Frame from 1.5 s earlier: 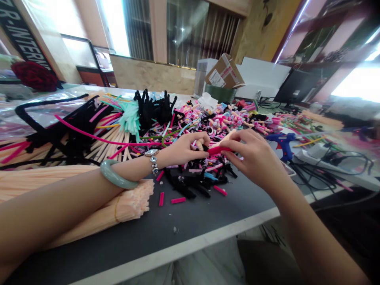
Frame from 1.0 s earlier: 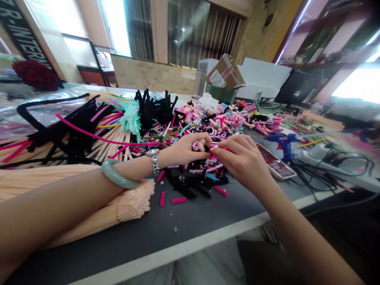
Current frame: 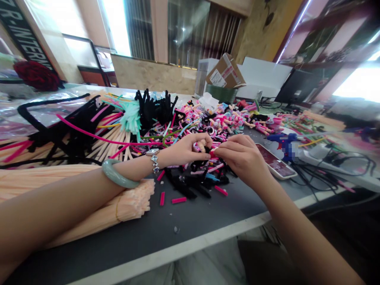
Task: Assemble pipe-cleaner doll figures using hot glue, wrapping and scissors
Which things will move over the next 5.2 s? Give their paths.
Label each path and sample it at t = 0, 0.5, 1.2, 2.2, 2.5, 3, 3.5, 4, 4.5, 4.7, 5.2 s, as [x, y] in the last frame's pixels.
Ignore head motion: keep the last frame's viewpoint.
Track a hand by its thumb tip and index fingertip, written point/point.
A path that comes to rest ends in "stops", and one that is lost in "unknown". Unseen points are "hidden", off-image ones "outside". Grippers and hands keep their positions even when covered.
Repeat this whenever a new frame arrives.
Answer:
peach and pink pipe-cleaner doll: [210, 148] [210, 149] [210, 149] [211, 150] [210, 150] [210, 149] [211, 147] [217, 147] stops
right hand: [219, 154]/[213, 155] [218, 156]/[213, 154] [220, 157]/[215, 157] [218, 154]/[217, 159] [218, 154]/[217, 159] [218, 155]/[214, 156] [222, 152]/[218, 154] [290, 144]/[294, 143] [276, 145]/[295, 148] [275, 145]/[289, 148] [286, 136]/[292, 136]

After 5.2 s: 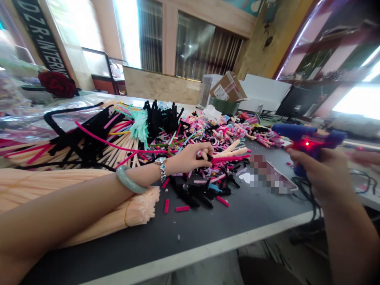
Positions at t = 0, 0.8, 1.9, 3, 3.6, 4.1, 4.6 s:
blue hot glue gun: [308, 140] [254, 168] [254, 169] [257, 170] [260, 169] [261, 170] [267, 169]
right hand: [285, 151]/[291, 152] [241, 178]/[249, 184] [242, 178]/[253, 187] [247, 178]/[256, 187] [249, 178]/[258, 188] [250, 178]/[255, 184] [257, 178]/[256, 177]

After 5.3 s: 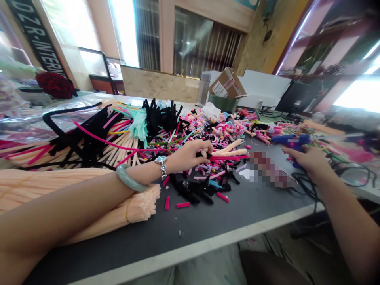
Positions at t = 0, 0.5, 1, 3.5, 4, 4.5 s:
peach and pink pipe-cleaner doll: [220, 154] [219, 153] [217, 150] [212, 144] stops
blue hot glue gun: [294, 143] [289, 153] [288, 153] hidden hidden hidden
left hand: [208, 160]/[210, 155] [208, 159]/[209, 154] [207, 156]/[209, 152] [204, 151]/[205, 146] stops
right hand: [282, 149]/[290, 156] [279, 154]/[286, 163] [282, 158]/[291, 164] [250, 139]/[253, 136] unknown

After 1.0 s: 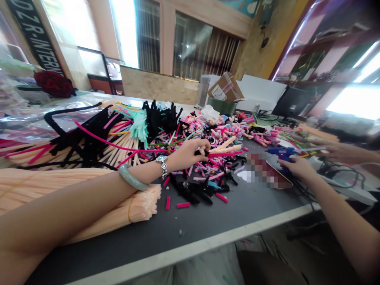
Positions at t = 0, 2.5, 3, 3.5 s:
peach and pink pipe-cleaner doll: [217, 151] [211, 145] stops
right hand: [278, 160]/[286, 166] [248, 142]/[251, 139] unknown

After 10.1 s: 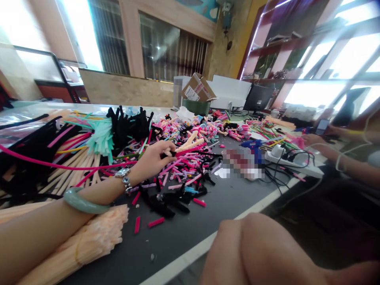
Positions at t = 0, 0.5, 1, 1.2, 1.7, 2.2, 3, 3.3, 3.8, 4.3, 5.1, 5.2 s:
peach and pink pipe-cleaner doll: [182, 149] [182, 148] [181, 149] [181, 148] [181, 148] [178, 145] [167, 134] [167, 134] [171, 137] [177, 143] [186, 154] [186, 154]
light pink pipe-cleaner piece: hidden hidden hidden hidden hidden hidden hidden [184, 148] [205, 146] hidden hidden hidden
left hand: [174, 158]/[174, 151] [174, 157]/[173, 151] [174, 157]/[173, 151] [174, 157]/[172, 151] [174, 156]/[172, 151] [171, 152]/[170, 148] [161, 142]/[160, 137] [162, 143]/[160, 139] [164, 146]/[163, 141] [170, 151]/[169, 147] [173, 159]/[178, 157] [173, 159]/[178, 157]

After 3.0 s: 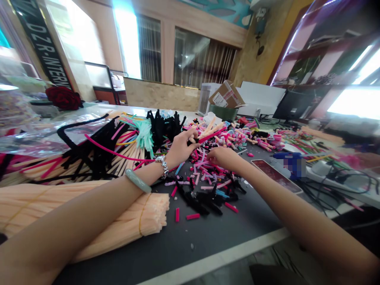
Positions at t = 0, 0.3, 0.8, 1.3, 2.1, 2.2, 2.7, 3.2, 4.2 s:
peach and pink pipe-cleaner doll: [204, 137] [205, 137] [208, 140] [214, 146] [223, 157] [223, 158] [222, 159] [222, 161] [222, 162]
light pink pipe-cleaner piece: hidden [217, 152] [243, 152] hidden hidden hidden hidden hidden hidden
left hand: [199, 144]/[198, 140] [199, 145]/[198, 141] [201, 148]/[200, 143] [206, 153]/[206, 149] [208, 160]/[213, 160] [209, 160]/[213, 160] [210, 162]/[214, 161] [212, 165]/[215, 161] [215, 167]/[214, 162]
right hand: [212, 159]/[208, 162] [216, 158]/[216, 160] [235, 161]/[232, 162] [244, 155]/[240, 164] [236, 161]/[233, 159] [236, 161]/[229, 158] [239, 163]/[222, 160] [239, 163]/[226, 162] [237, 163]/[229, 164]

